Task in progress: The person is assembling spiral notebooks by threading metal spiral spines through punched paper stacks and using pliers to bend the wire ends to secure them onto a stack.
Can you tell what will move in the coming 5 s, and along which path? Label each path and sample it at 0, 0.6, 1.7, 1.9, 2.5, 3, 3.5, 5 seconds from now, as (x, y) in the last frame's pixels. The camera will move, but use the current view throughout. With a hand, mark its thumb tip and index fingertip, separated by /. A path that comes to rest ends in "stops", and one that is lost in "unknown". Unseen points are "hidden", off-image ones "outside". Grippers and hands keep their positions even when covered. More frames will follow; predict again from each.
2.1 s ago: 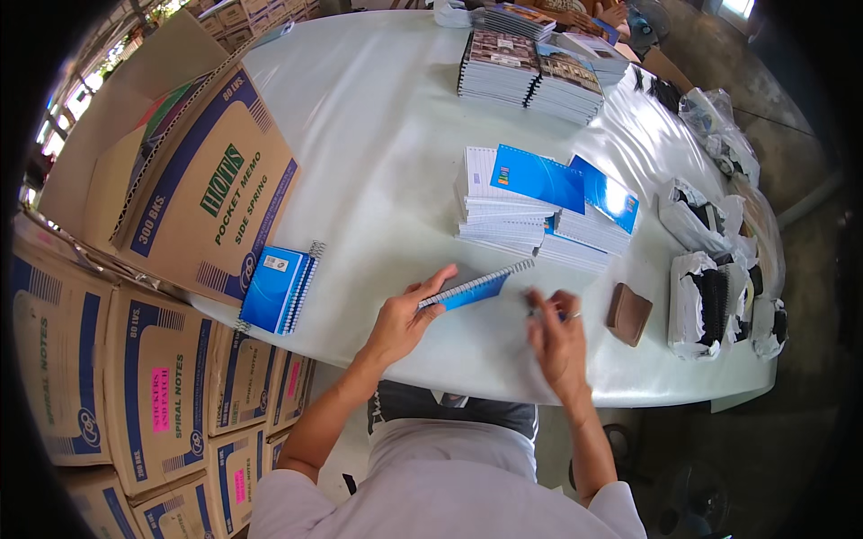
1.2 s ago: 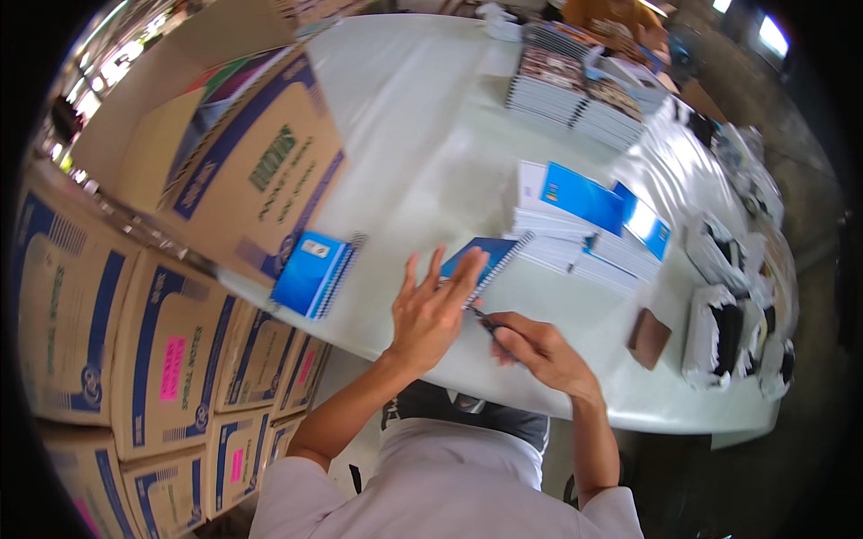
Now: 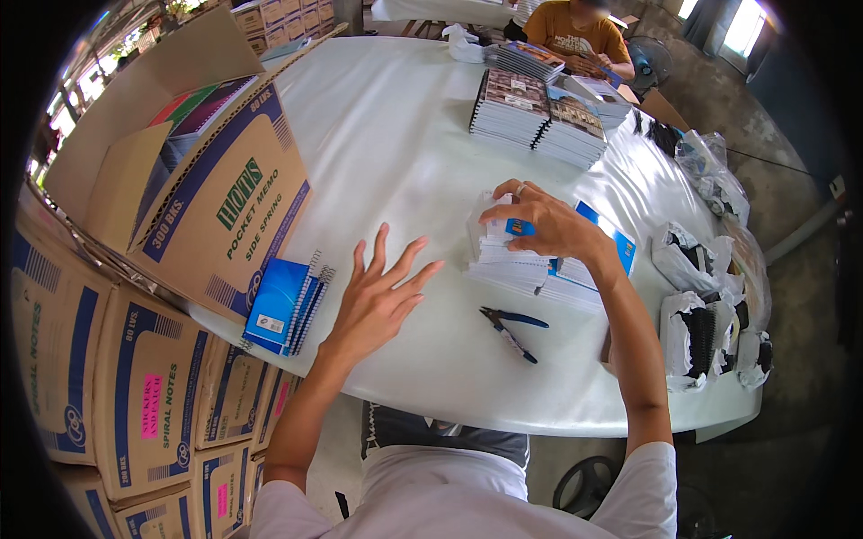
blue spiral pocket notebook: (529, 226) (532, 222) (513, 236) (488, 278) (477, 365) (504, 366) (494, 369) (501, 365)
left hand: (414, 298)/(437, 265) (448, 283)/(474, 254) (483, 209)/(455, 192) (465, 265)/(442, 202) (466, 368)/(444, 294) (500, 373)/(522, 333) (496, 372)/(513, 337) (507, 372)/(524, 345)
right hand: (512, 249)/(484, 221) (512, 240)/(487, 216) (498, 275)/(494, 252) (504, 311)/(537, 268) (492, 377)/(517, 359) (502, 379)/(517, 360) (694, 313)/(698, 315) (533, 374)/(537, 359)

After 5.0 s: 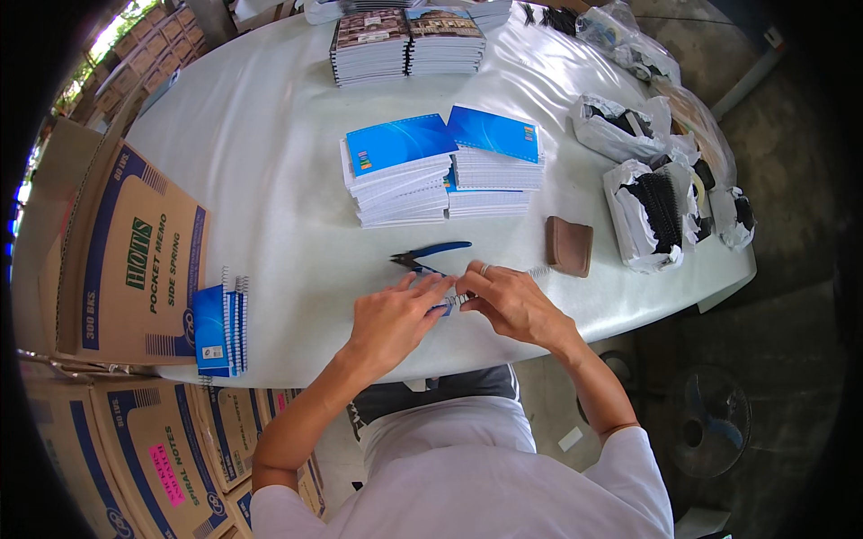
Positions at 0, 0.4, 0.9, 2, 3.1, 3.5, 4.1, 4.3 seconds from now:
blue spiral pocket notebook: (431, 306) (427, 315) (412, 315) (423, 284) (412, 280) (419, 281) (420, 287) (421, 290)
brown leather pad: (568, 247) (568, 247) (457, 292) (418, 263) (408, 243) (408, 262) (404, 267) (398, 262)
black wire spiral coil: (496, 282) (473, 310) (478, 319) (466, 286) (453, 256) (460, 286) (455, 283) (447, 291)
left hand: (439, 312)/(447, 277) (435, 324)/(451, 295) (425, 326)/(423, 256) (413, 300)/(398, 221) (407, 283)/(366, 204) (410, 296)/(372, 216) (412, 293)/(369, 218) (413, 293)/(365, 218)
right hand: (465, 306)/(462, 288) (492, 312)/(478, 288) (484, 302)/(459, 287) (443, 274)/(423, 262) (421, 248)/(408, 243) (428, 265)/(416, 259) (422, 272)/(409, 259) (419, 269)/(406, 259)

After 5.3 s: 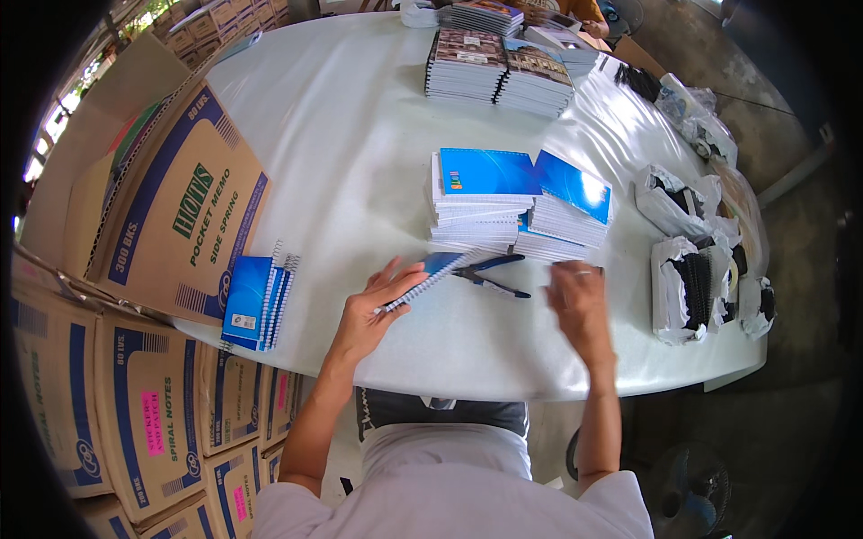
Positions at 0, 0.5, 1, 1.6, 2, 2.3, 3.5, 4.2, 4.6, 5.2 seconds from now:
blue spiral pocket notebook: (423, 278) (413, 285) (416, 277) (258, 280) (289, 302) (255, 275) (248, 284) stops
blue spiral pocket notebook: (488, 171) (488, 171) (488, 171) (488, 171) (488, 171) (488, 171) (478, 181) stops
blue-handled pliers: (487, 274) (459, 314) (416, 344) (495, 294) (503, 298) stops
black wire spiral coil: (433, 279) (426, 288) (428, 281) (279, 273) (295, 312) (280, 281) (269, 283) stops
left hand: (413, 307)/(420, 269) (408, 315)/(401, 276) (417, 308)/(409, 268) (278, 306)/(264, 271) (280, 321)/(265, 277) (262, 335)/(257, 309) (379, 292)/(403, 268) (399, 288)/(424, 264) (398, 291)/(422, 266) (404, 286)/(428, 263)
right hand: (544, 301)/(548, 268) (472, 332)/(472, 296) (430, 366)/(416, 335) (496, 307)/(493, 281) (324, 316)/(304, 268) (301, 324)/(278, 320) (467, 208)/(441, 188) stops

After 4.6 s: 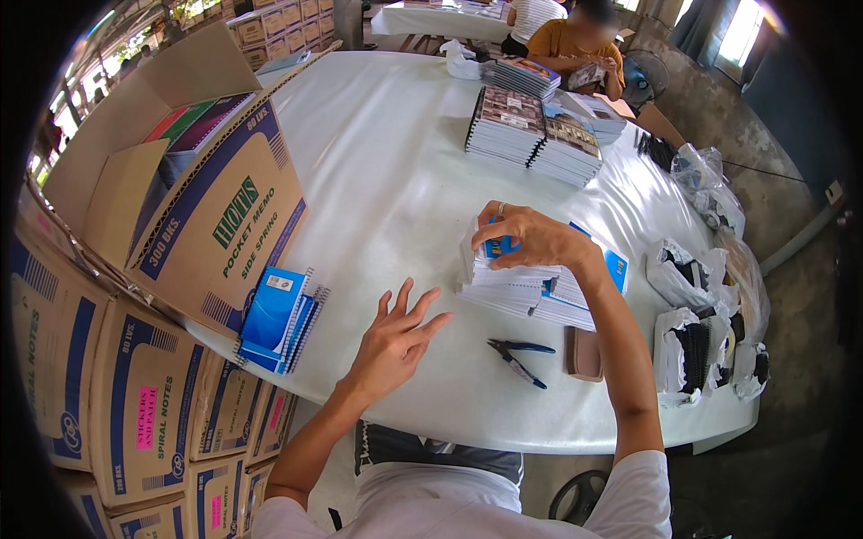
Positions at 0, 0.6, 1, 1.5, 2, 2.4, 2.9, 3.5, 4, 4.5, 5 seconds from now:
blue spiral pocket notebook: (510, 247) (510, 247) (510, 247) (510, 246) (502, 256) (489, 374) (476, 390) (501, 390) (502, 392) (496, 391) (496, 388)
left hand: (422, 339)/(450, 318) (429, 335)/(455, 316) (426, 335)/(454, 317) (434, 329)/(458, 309) (487, 223)/(499, 237) (460, 377)/(476, 327) (466, 394)/(445, 324) (493, 395)/(508, 360) (491, 396)/(509, 364) (487, 399)/(503, 367) (487, 399)/(499, 367)
right hand: (493, 273)/(476, 250) (495, 273)/(477, 250) (495, 276)/(478, 250) (492, 270)/(478, 247) (512, 271)/(504, 235) (502, 384)/(518, 358) (481, 399)/(494, 390) (665, 340)/(689, 334) (665, 340)/(677, 335) (671, 348)/(686, 338) (693, 336)/(700, 327)

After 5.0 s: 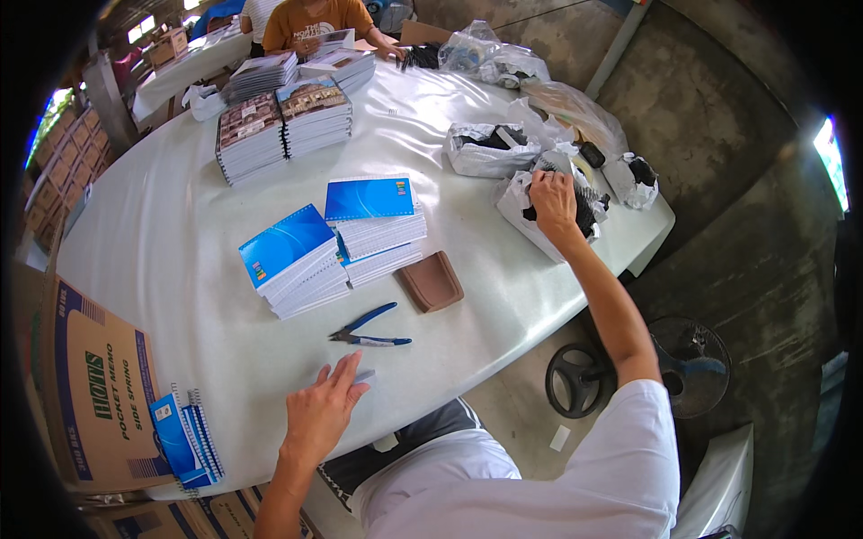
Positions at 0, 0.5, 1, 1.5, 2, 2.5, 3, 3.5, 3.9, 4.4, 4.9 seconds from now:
brown leather pad: (430, 282) (430, 282) (430, 282) (430, 282) (430, 282) (430, 282) (430, 282) (430, 282) (431, 280) (372, 355) (353, 361)
black wire spiral coil: hidden hidden hidden (418, 335) (414, 344) (419, 338) (410, 337) (404, 362) (411, 362) (410, 367) (393, 365)
bunch of black spiral coils: (553, 198) (537, 178) (491, 247) stops
left hand: (365, 388)/(354, 354) (362, 386)/(352, 352) (365, 390)/(356, 351) (365, 380)/(356, 341) (365, 372)/(353, 336) (365, 372)/(365, 340) (364, 373)/(366, 345) (368, 387)/(373, 361) (371, 395)/(367, 348) (366, 391)/(336, 325) (360, 390)/(325, 323)
right hand: (541, 190)/(543, 179) (540, 195)/(541, 177) (472, 233)/(487, 212) (398, 349)/(386, 339) (390, 365)/(379, 355) (392, 359)/(380, 348) (387, 364)/(371, 347) (394, 372)/(374, 356) (444, 319)/(416, 289) (398, 355)/(368, 353) (386, 351)/(355, 353)

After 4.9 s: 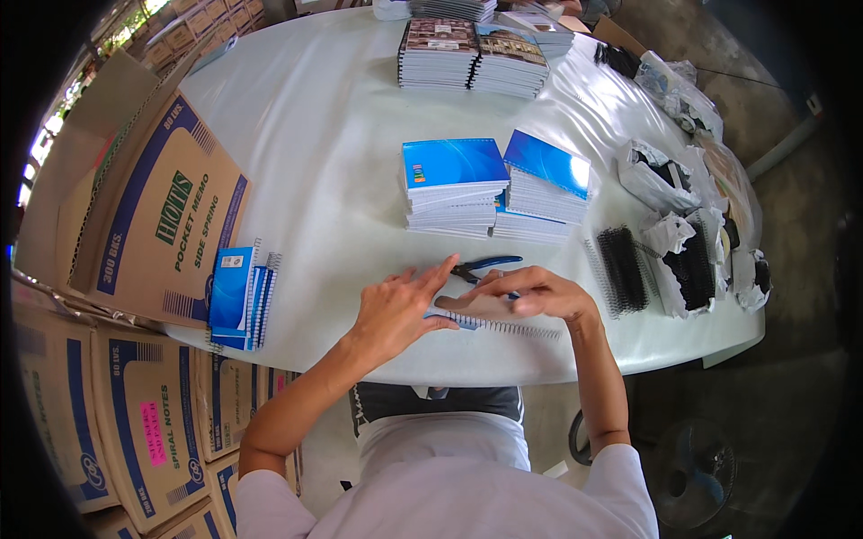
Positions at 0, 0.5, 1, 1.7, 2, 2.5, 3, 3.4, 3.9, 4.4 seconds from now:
blue spiral pocket notebook: (445, 319) (444, 310) (441, 308) (447, 311) (452, 309) (407, 278) (395, 262) (387, 263) (235, 285) (223, 293)
blue-handled pliers: (481, 269) (481, 269) (481, 269) (481, 269) (481, 269) (481, 269) (429, 314) (416, 330) (464, 274) (464, 278)
brown leather pad: (475, 305) (456, 290) (445, 282) (421, 281) (415, 287) (567, 271) (555, 289) stops
black wire spiral coil: (506, 327) (491, 317) (474, 317) (460, 307) (459, 307) (412, 272) (404, 261) (399, 264) (255, 285) (245, 290)
left hand: (449, 334)/(453, 255) (443, 317)/(425, 225) (437, 311)/(401, 229) (431, 303)/(378, 229) (432, 306)/(388, 231) (389, 300)/(392, 266) (392, 295)/(384, 249) (388, 299)/(382, 254) (267, 341)/(244, 293) (361, 281)/(355, 224)
right hand: (511, 311)/(473, 298) (469, 301)/(450, 282) (470, 295)/(446, 277) (437, 295)/(429, 275) (437, 297)/(428, 282) (540, 289)/(544, 254) (443, 329)/(435, 294) (424, 334)/(410, 324) (474, 281)/(467, 260) (437, 196)/(407, 182)

